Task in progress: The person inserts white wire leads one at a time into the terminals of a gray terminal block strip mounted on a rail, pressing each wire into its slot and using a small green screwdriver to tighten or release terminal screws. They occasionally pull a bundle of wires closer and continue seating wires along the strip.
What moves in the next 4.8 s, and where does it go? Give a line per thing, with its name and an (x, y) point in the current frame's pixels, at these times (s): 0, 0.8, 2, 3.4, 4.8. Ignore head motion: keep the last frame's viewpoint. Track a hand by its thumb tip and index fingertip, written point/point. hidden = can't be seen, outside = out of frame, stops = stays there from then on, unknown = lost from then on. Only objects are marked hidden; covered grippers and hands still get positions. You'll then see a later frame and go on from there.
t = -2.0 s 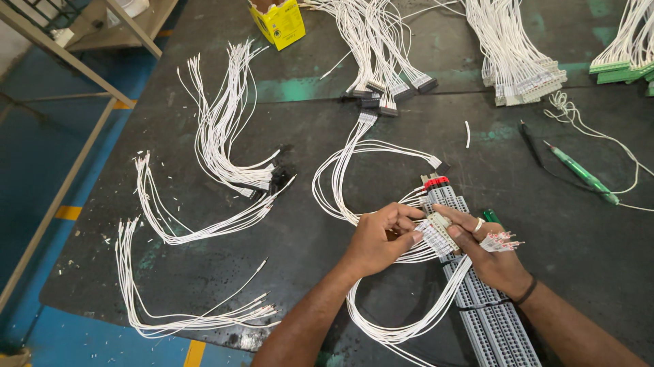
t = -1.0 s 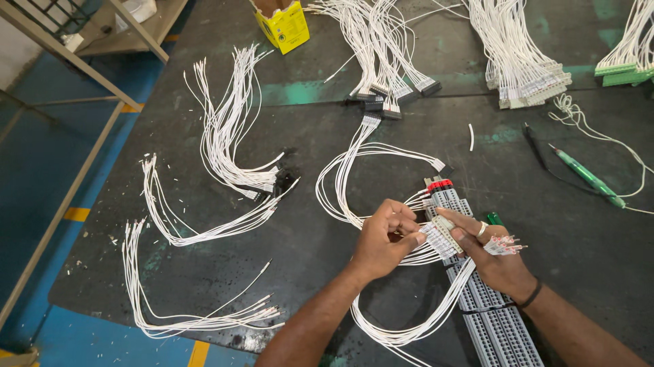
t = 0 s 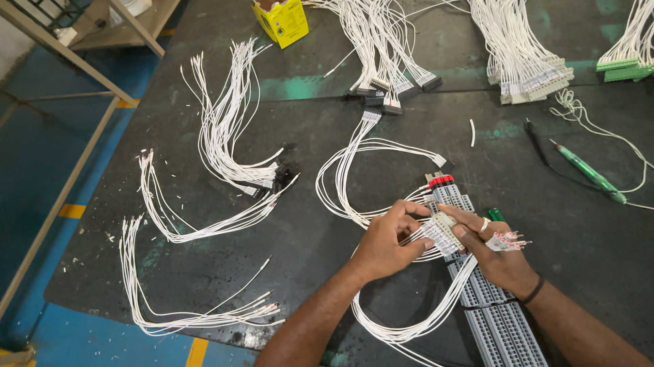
white wire bundle with beige connector: (392, 335) (391, 336) (391, 335) (391, 335) (313, 223)
left hand: (431, 244)/(424, 212) (440, 258)/(431, 211) (424, 234)/(417, 205) (438, 258)/(431, 214) (456, 284)/(449, 276)
right hand: (456, 230)/(442, 208) (453, 230)/(441, 210) (452, 229)/(438, 208) (452, 230)/(438, 209) (475, 287)/(443, 225)

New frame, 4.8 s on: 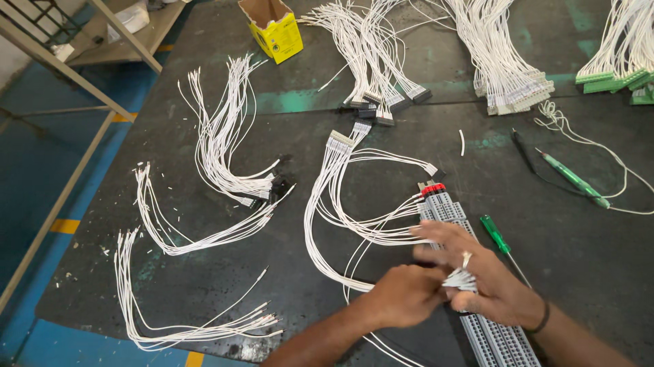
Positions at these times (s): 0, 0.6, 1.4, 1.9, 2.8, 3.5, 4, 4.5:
white wire bundle with beige connector: (310, 232) (307, 231) (298, 229) (299, 222) stops
small green screwdriver: (504, 248) (504, 248) (504, 248) (504, 248) (505, 217) (515, 235) (474, 251) (475, 242)
gray terminal block strip: (480, 311) (480, 311) (480, 311) (480, 311) (480, 311) (480, 311) (480, 311) (474, 274)
left hand: (451, 291)/(444, 283) (453, 287)/(452, 276) (431, 249)/(430, 237) (429, 263)/(428, 252) (434, 271)/(430, 258) (433, 271)/(424, 262) (431, 263)/(421, 254) (427, 261)/(423, 248)
right hand: (468, 291)/(436, 232) (473, 294)/(421, 246) (456, 243)/(447, 233) (456, 262)/(456, 254) (474, 253)/(478, 242) (497, 252)/(500, 206) (458, 265)/(467, 234) (460, 256)/(465, 236)

